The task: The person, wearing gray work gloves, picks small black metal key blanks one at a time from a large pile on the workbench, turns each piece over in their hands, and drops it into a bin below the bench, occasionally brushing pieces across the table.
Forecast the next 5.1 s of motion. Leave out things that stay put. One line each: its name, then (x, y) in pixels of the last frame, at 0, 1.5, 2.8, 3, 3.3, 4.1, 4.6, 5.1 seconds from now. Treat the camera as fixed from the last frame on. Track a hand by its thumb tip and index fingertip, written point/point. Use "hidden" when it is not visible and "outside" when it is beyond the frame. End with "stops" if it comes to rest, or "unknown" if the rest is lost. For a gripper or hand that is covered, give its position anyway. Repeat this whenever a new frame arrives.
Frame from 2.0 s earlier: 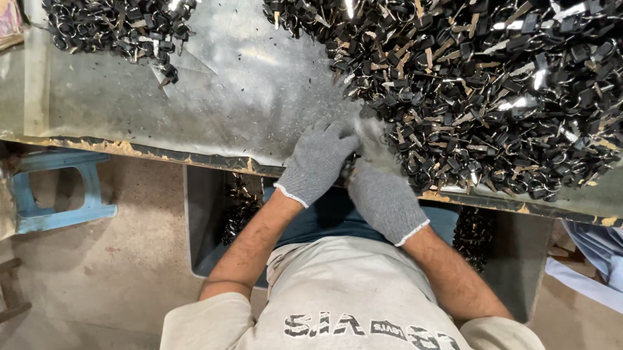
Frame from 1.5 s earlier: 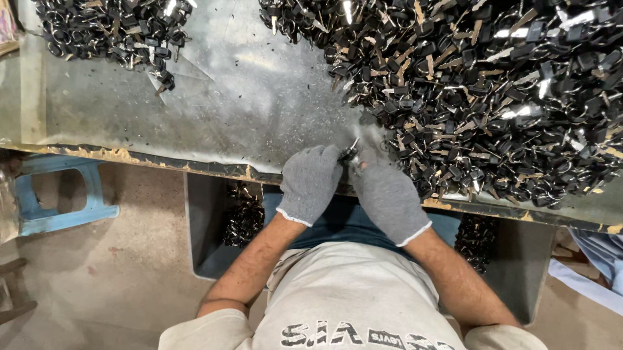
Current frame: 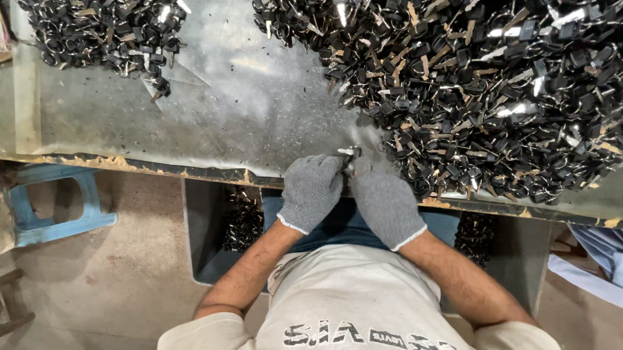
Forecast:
black-headed keys on ring: (349, 156) (170, 79) stops
black-headed keys on ring: hidden (334, 151) (346, 147) (343, 144) (341, 145) (343, 144) (341, 151) (339, 151)
left hand: (337, 173)/(336, 166) (325, 168)/(329, 152) (334, 164)/(335, 152) (335, 164)/(335, 152) (330, 166)/(333, 148) (332, 165)/(330, 154) (330, 169)/(338, 154) (334, 170)/(333, 153)
right hand: (360, 178)/(365, 171) (357, 172)/(364, 144) (360, 169)/(363, 154) (355, 167)/(361, 150) (355, 172)/(357, 164) (352, 169)/(358, 166) (350, 171)/(354, 156) (346, 176)/(361, 157)

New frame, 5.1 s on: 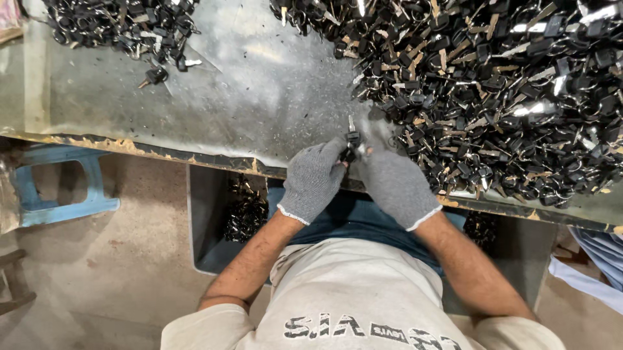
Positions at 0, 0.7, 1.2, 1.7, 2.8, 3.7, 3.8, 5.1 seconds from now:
black-headed keys on ring: (350, 145) (353, 157) (355, 140) (356, 136) (222, 108) (48, 85) stops
left hand: (343, 164)/(343, 146) (342, 158)/(345, 130) (343, 154)/(341, 143) (343, 152)/(344, 141) (305, 93)/(295, 74) (348, 146)/(346, 127) (349, 147)/(348, 132) (342, 149)/(343, 138)
right hand: (355, 171)/(371, 152) (361, 185)/(367, 171) (367, 170)/(371, 160) (362, 159)/(367, 146) (358, 158)/(367, 137) (357, 177)/(361, 152) (360, 169)/(366, 155) (362, 159)/(366, 140)

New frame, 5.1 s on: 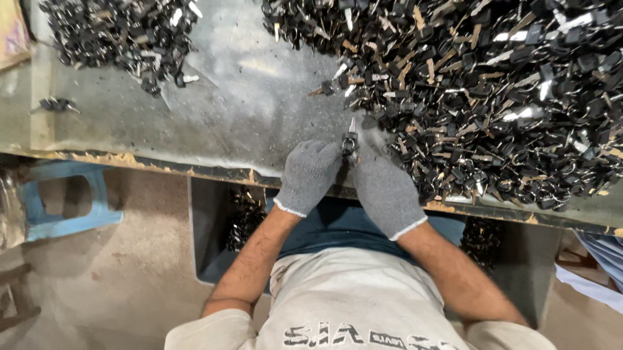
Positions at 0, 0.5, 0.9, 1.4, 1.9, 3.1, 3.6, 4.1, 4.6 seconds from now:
black-headed keys on ring: (349, 145) (349, 140) (350, 150) (349, 154) (354, 146) (352, 145) (307, 128) (178, 78) (178, 78)
left hand: (338, 158)/(338, 147) (335, 161)/(343, 147) (337, 164)/(334, 155) (339, 169)/(332, 163) (342, 160)/(340, 146) (338, 157)/(344, 142) (312, 142)/(307, 127) (361, 276)/(362, 280) (331, 274)/(334, 276)
right hand: (358, 168)/(361, 148) (354, 167)/(360, 145) (358, 172)/(364, 149) (348, 176)/(356, 172) (371, 176)/(383, 163) (360, 166)/(368, 156) (353, 167)/(366, 152) (353, 164)/(361, 156) (351, 163)/(361, 143)

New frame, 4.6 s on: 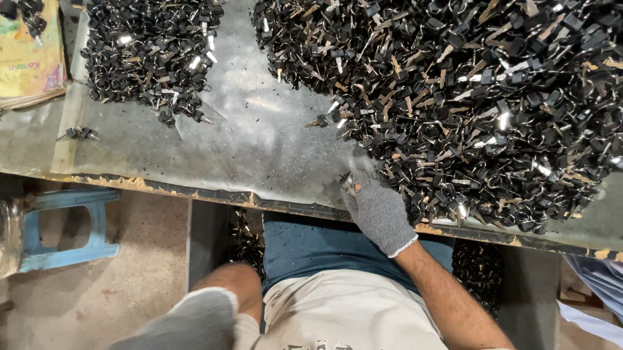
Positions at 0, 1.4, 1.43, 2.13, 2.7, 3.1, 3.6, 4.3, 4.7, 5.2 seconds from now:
black-headed keys on ring: (324, 120) (324, 120) (324, 120) (324, 120) (324, 120) (328, 135) (340, 169) (346, 178) (352, 177) (341, 179)
left hand: (323, 281)/(325, 282) (405, 257)/(411, 252) (411, 252)/(417, 247) outside (455, 236)/(461, 228) (322, 141)/(322, 133) (332, 186)/(333, 173) (336, 191)/(335, 179) (347, 166)/(357, 154) (333, 185)/(336, 171)
right hand: (345, 191)/(354, 173) (349, 188)/(361, 158) (348, 188)/(361, 158) (349, 186)/(364, 152) (350, 189)/(360, 165) (350, 195)/(356, 176) (348, 194)/(353, 168) (350, 198)/(359, 188) (352, 205)/(362, 192) (345, 200)/(356, 186)

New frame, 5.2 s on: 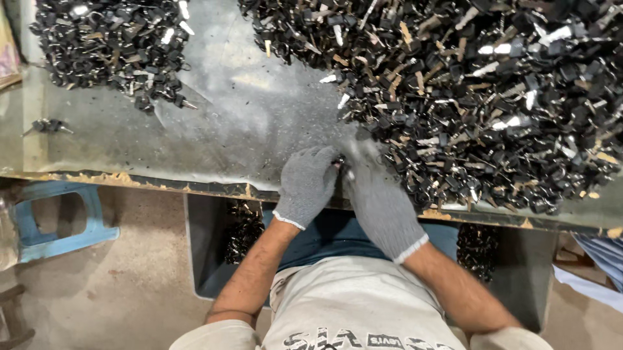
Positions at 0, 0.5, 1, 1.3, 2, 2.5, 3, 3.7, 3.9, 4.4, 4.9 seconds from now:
black-headed keys on ring: (342, 161) (345, 155) (345, 154) (287, 131) (172, 105) stops
left hand: (333, 167)/(335, 152) (335, 172)/(338, 160) (335, 169)/(338, 159) (308, 134)/(303, 124) (333, 174)/(328, 153) (331, 174)/(336, 160) (335, 182)/(336, 169) (332, 172)/(334, 160) (331, 173)/(334, 157) (332, 173)/(334, 160) (330, 177)/(327, 173)
right hand: (346, 183)/(358, 168) (352, 181)/(361, 154) (358, 175)/(363, 168) (352, 179)/(360, 156) (358, 183)/(364, 165) (352, 181)/(360, 168) (354, 184)/(361, 171) (351, 182)/(358, 170) (357, 179)/(359, 171) (348, 178)/(355, 169) (353, 187)/(358, 175)

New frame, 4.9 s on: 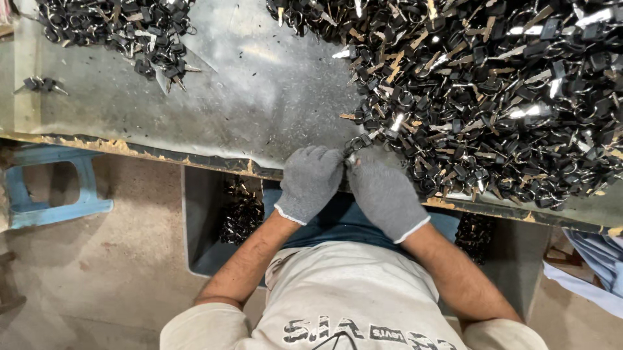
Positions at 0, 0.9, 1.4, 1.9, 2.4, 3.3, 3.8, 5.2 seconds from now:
black-headed keys on ring: (350, 156) (157, 82) stops
black-headed keys on ring: hidden (338, 140) (345, 142) (346, 142) (348, 150) (351, 141) hidden (131, 100)
left hand: (336, 160)/(333, 155) (328, 150)/(317, 123) (331, 155)/(336, 139) (331, 155)/(335, 145) (331, 159)/(328, 152) (338, 152)/(339, 142) (320, 128)/(314, 115) (341, 143)/(346, 125)
right hand: (359, 171)/(364, 160) (349, 167)/(359, 139) (351, 166)/(363, 145) (355, 164)/(360, 141) (358, 169)/(368, 164) (364, 168)/(375, 159) (355, 168)/(367, 148) (360, 170)/(374, 159)

